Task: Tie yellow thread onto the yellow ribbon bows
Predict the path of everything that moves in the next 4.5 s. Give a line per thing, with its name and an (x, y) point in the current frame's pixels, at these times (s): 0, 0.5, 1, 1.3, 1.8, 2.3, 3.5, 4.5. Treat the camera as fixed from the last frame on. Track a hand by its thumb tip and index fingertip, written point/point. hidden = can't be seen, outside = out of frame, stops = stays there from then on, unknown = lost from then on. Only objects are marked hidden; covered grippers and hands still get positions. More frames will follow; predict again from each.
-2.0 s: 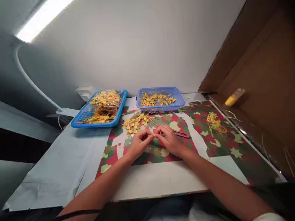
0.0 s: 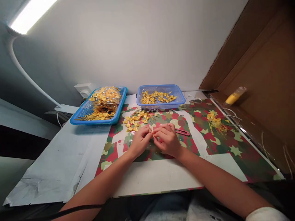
left hand: (152, 134)/(150, 139) (152, 134)/(150, 139) (151, 133)/(150, 138) (151, 134)/(150, 138) (151, 133)/(149, 138) (150, 134)/(149, 137) (149, 128)/(150, 128) (151, 129)/(150, 128)
right hand: (155, 136)/(154, 139) (155, 135)/(157, 135) (153, 135)/(155, 133) (153, 135)/(153, 134) (155, 135)/(155, 133) (154, 136)/(155, 136) (155, 137)/(157, 140) (151, 136)/(151, 139)

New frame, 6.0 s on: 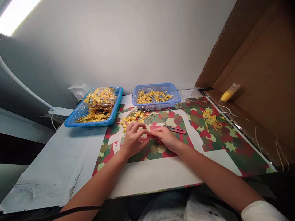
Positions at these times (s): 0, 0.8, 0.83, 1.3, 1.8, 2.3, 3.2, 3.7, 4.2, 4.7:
left hand: (147, 134)/(149, 136) (147, 132)/(150, 128) (147, 132)/(151, 128) (147, 131)/(144, 138) (146, 130)/(144, 137) (144, 129)/(141, 135) (151, 135)/(150, 137) (150, 134)/(149, 137) (151, 136)/(149, 130) (148, 132)/(146, 139)
right hand: (149, 131)/(150, 138) (149, 132)/(150, 136) (149, 132)/(150, 136) (149, 137)/(149, 141) (150, 138)/(149, 142) (150, 138)/(150, 142) (150, 133)/(151, 137) (149, 133)/(151, 138) (149, 133)/(149, 136) (149, 138)/(149, 142)

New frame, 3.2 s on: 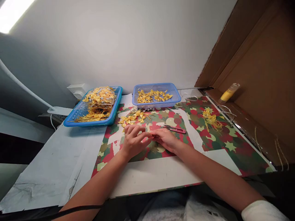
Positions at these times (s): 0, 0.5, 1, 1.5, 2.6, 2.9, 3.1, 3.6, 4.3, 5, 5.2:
yellow ribbon bow with thread: hidden hidden hidden (148, 139) hidden hidden hidden (143, 131) (144, 130) (140, 128) (143, 130)
left hand: (151, 134)/(150, 137) (150, 134)/(149, 137) (150, 136)/(149, 129) (147, 132)/(146, 139) (144, 129)/(140, 135) (143, 128)/(139, 135) (141, 127)/(137, 134) (143, 125)/(138, 133) stops
right hand: (149, 132)/(151, 137) (149, 132)/(150, 137) (149, 133)/(148, 136) (149, 138)/(149, 141) (150, 138)/(149, 143) (151, 136)/(151, 141) (153, 135)/(152, 139) (149, 134)/(145, 134) (149, 138)/(149, 140) (148, 136)/(146, 131) (146, 135)/(144, 136)

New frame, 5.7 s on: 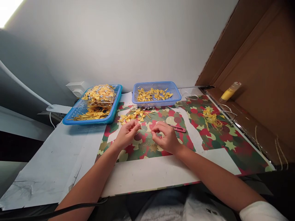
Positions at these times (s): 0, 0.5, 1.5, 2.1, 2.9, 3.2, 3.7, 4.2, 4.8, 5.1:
yellow ribbon bow with thread: (141, 127) (143, 129) (148, 127) (148, 129) (149, 131) stops
left hand: (142, 124)/(136, 131) (144, 125)/(138, 132) (146, 125)/(148, 129) (150, 131)/(149, 136) (149, 131)/(147, 137) (149, 131)/(146, 137) (147, 130)/(145, 137) (147, 128)/(146, 134) (146, 129)/(144, 136) (148, 131)/(144, 138)
right hand: (154, 133)/(153, 136) (146, 134)/(145, 136) (152, 130)/(150, 133) (151, 130)/(150, 133) (150, 131)/(153, 134) (150, 131)/(153, 134) (150, 132)/(152, 135) (148, 133)/(147, 132) (150, 133)/(148, 134) (151, 133)/(151, 137)

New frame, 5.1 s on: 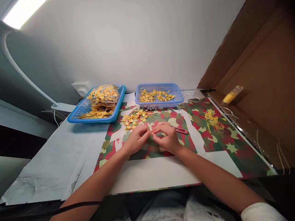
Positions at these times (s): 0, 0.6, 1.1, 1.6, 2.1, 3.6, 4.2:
right hand: (154, 134)/(153, 137) (152, 133)/(154, 129) (151, 134)/(155, 132) (153, 133)/(154, 134) (151, 135)/(152, 135) (148, 134)/(150, 138) (151, 135)/(151, 138)

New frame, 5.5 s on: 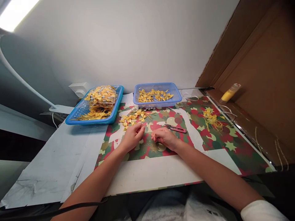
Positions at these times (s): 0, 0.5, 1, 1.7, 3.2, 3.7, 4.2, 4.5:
red thread snips: (177, 129) (172, 127) (169, 125) (159, 125) (168, 123) stops
left hand: (145, 127)/(140, 134) (152, 135)/(155, 133) (152, 129)/(150, 138) (150, 127)/(149, 133) (153, 132)/(153, 138) (156, 140)/(155, 147) (172, 167)/(170, 166) (134, 125)/(130, 127)
right hand: (155, 136)/(156, 141) (158, 132)/(157, 137) (165, 128)/(170, 126) (161, 125)/(161, 129) (153, 135)/(146, 132) (151, 131)/(150, 145) (158, 124)/(157, 128) (168, 119)/(165, 119)

